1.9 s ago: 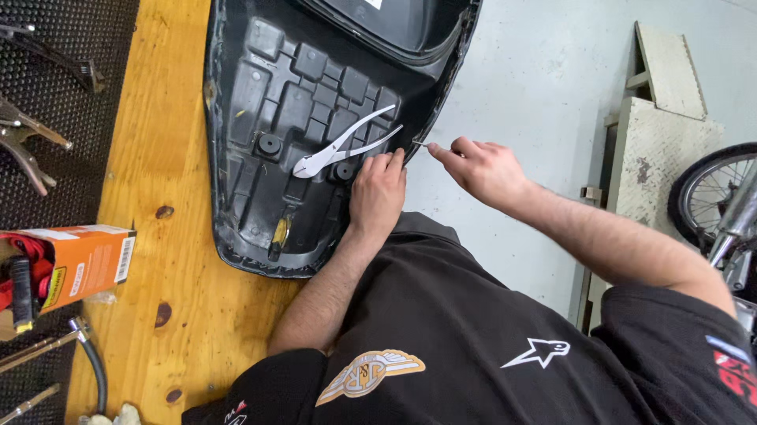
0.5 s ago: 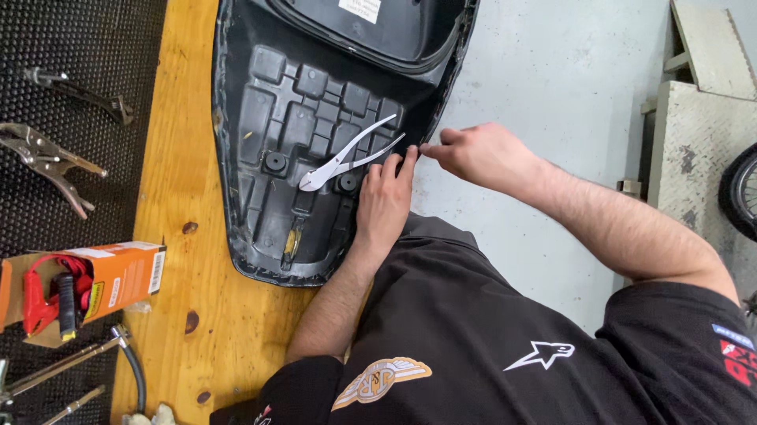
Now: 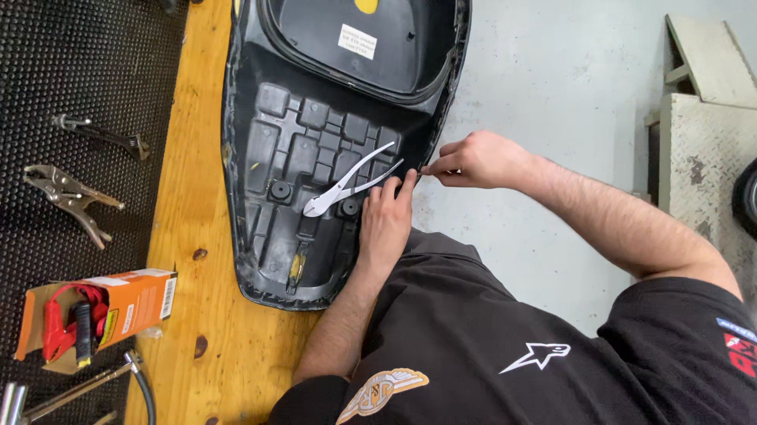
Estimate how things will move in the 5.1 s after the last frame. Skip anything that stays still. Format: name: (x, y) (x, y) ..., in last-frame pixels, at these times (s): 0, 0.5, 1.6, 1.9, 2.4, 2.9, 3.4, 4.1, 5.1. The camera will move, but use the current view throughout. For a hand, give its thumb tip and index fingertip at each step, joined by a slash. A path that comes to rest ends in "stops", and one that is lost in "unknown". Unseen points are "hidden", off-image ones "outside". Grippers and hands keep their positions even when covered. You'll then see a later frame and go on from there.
black motorcycle seat: (339, 100) (337, 104) (331, 106) (331, 107) (330, 104) (321, 112) (327, 116) (330, 114) (330, 109)
small metal screwdriver: (431, 172) (425, 173) (429, 176) (435, 176) (448, 116) (434, 129) (477, 113) (443, 139) (438, 137)
left hand: (406, 199)/(413, 172) (407, 196)/(397, 163) (401, 169)/(400, 168) (383, 159)/(379, 169) (404, 163)/(396, 166) (395, 174)/(391, 174) (420, 186)/(410, 181) (421, 185)/(418, 177) (425, 167)/(416, 146)
right hand: (436, 173)/(434, 174) (435, 175)/(430, 172) (431, 180)/(426, 173) (439, 182)/(438, 174) (426, 129)/(434, 110) (407, 148)/(420, 123) (474, 126)/(469, 117) (458, 144)/(456, 141) (444, 119)/(451, 130)

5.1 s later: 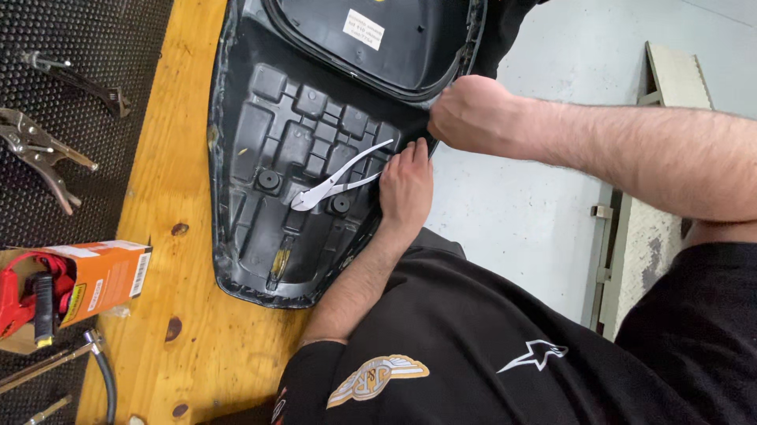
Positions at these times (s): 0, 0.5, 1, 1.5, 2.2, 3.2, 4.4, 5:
small metal screwdriver: (449, 134) (446, 132) (445, 133) (447, 135) (450, 139) (450, 134) (433, 124) (456, 116)
left hand: (427, 162)/(421, 140) (428, 162)/(421, 145) (428, 160)/(421, 142) (428, 164)/(421, 148) (426, 155)/(421, 145) (426, 153)/(429, 131) (422, 160)/(401, 120) (433, 148)/(424, 135)
right hand: (457, 115)/(461, 128) (473, 131)/(470, 135) (476, 128)/(465, 131) (461, 128)/(469, 139) (473, 147)/(457, 138) (461, 137)/(452, 131) (453, 130)/(443, 127) (473, 117)/(487, 122)

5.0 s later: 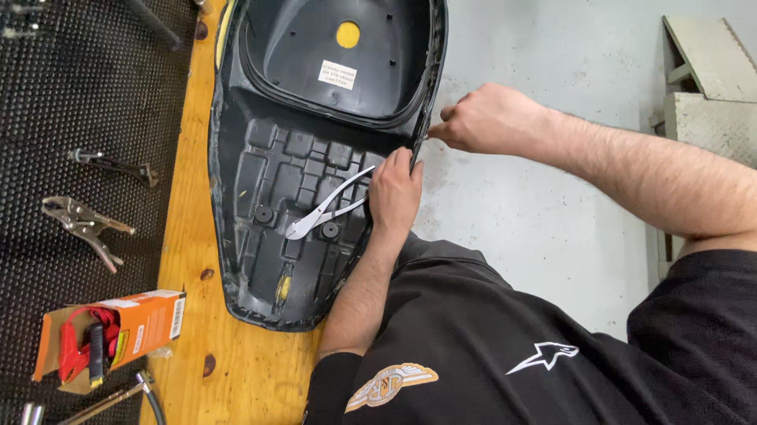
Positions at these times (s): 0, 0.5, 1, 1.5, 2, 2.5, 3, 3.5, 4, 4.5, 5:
black motorcycle seat: (323, 130) (323, 129) (324, 128) (323, 127) (321, 125) (320, 127) (316, 130) (318, 130) (318, 130) (314, 129) (317, 150)
small metal screwdriver: (431, 136) (431, 141) (431, 144) (431, 147) (430, 147) (431, 148) (419, 143) (438, 163) (437, 190) (455, 139) (447, 112)
left hand: (422, 167)/(411, 157) (421, 168)/(414, 145) (422, 168)/(416, 149) (424, 169)/(418, 150) (423, 167)/(416, 148) (424, 164)/(416, 145) (408, 140)/(404, 140) (399, 135)/(397, 138) (394, 126)/(390, 126) (413, 157)/(396, 162) (415, 181)/(404, 173)
right hand: (446, 134)/(461, 136) (455, 134)/(463, 141) (448, 138)/(455, 148) (456, 156)/(445, 148) (452, 158)/(433, 144) (440, 160)/(432, 146) (433, 153)/(422, 141) (448, 166)/(437, 159) (443, 193)/(433, 187) (461, 140)/(444, 135) (429, 119)/(435, 95)

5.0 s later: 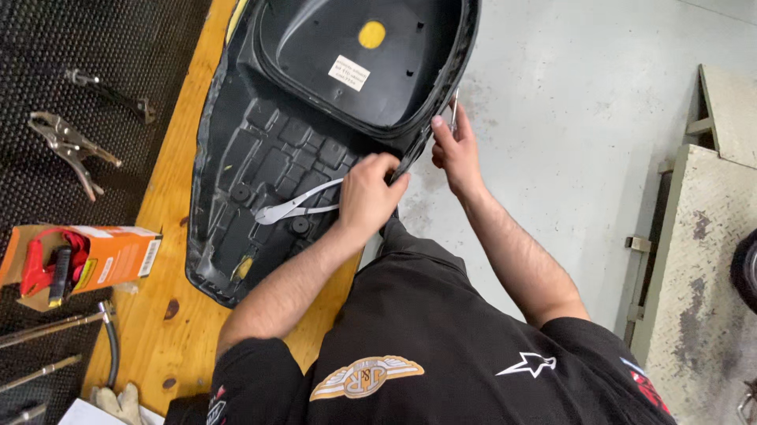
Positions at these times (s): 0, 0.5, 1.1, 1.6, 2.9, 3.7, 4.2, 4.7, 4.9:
small metal screwdriver: (454, 116) (462, 151) (433, 159) (435, 156) (446, 183) (453, 195) (451, 201) (460, 210) (461, 212)
left hand: (407, 177)/(398, 167) (428, 176)/(422, 162) (430, 181)/(419, 171) (433, 181)/(415, 183) (423, 170)/(419, 164) (419, 169)/(418, 168) (410, 155)/(408, 154) (407, 150)/(398, 162) (409, 153)/(407, 153)
right hand: (435, 118)/(447, 96) (462, 157)/(453, 145) (448, 160)/(443, 162) (449, 157)/(461, 160) (444, 191)/(441, 172) (447, 196)/(449, 181) (444, 203)/(446, 190) (455, 215)/(456, 203) (456, 216)/(457, 205)

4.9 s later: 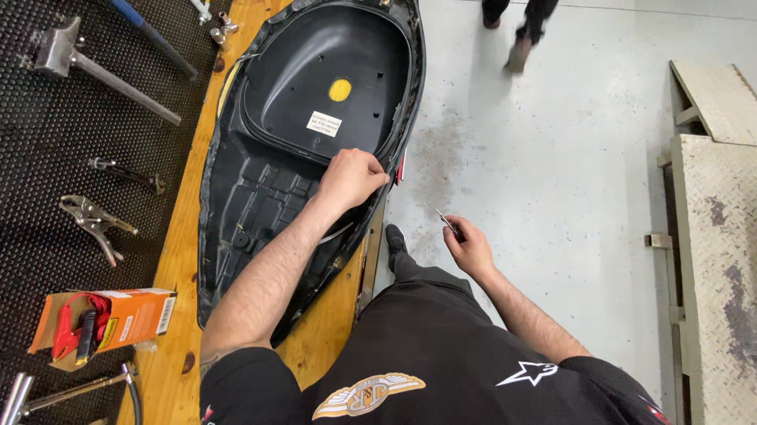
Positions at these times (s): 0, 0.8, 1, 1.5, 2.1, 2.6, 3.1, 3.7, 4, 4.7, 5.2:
small metal screwdriver: (450, 226) (448, 232) (447, 233) (445, 233) (433, 189) (395, 155) (391, 155) (396, 158) (397, 162) (402, 167) (413, 158)
left hand: (383, 176)/(382, 176) (382, 169)/(381, 175) (385, 169)/(384, 178) (383, 170)/(386, 175) (380, 164)/(374, 176) (380, 169)/(381, 174) (381, 170)/(375, 171) (387, 178)/(381, 172) (376, 164)/(379, 166) (338, 164)/(334, 178) (386, 158)/(382, 152)
right hand: (446, 230)/(445, 220) (445, 238)/(443, 227) (442, 237)/(441, 226) (442, 239)/(440, 230) (423, 190)/(422, 181) (389, 160)/(380, 149) (384, 165)/(380, 162) (386, 164)/(381, 160) (387, 168)/(380, 157) (392, 171)/(387, 160) (399, 165)/(411, 134)

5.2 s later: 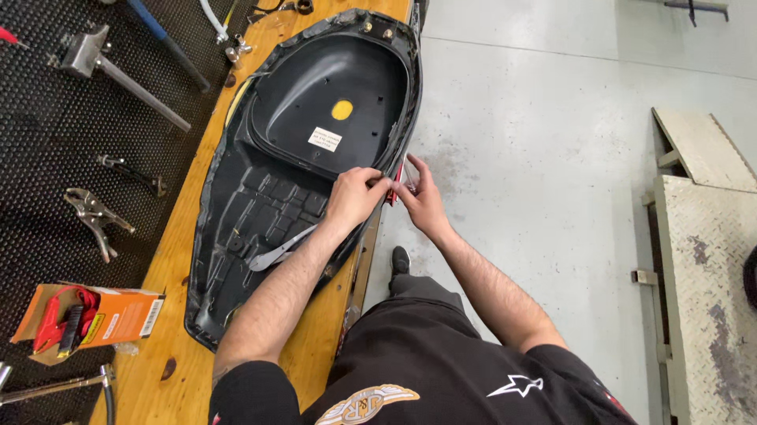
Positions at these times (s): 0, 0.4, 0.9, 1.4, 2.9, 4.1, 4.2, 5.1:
black motorcycle seat: (303, 181) (301, 178) (297, 173) (301, 163) (293, 163) (294, 163) (295, 163) (297, 172)
small metal screwdriver: (409, 179) (426, 157) (409, 146) (414, 150) (393, 125) (389, 130) (388, 128) (385, 134)
left hand: (383, 177)/(380, 172) (396, 172)/(382, 171) (390, 160)/(379, 167) (390, 151)/(375, 154) (378, 147)/(380, 145) (373, 155)/(363, 149) (372, 155)/(363, 148) (379, 157)/(369, 159)
right hand: (396, 185)/(408, 157) (414, 154)/(409, 146) (388, 153)/(394, 140) (396, 152)/(403, 143) (397, 125)/(397, 127) (399, 127)/(401, 129) (400, 126)/(401, 129) (405, 127)/(413, 135)

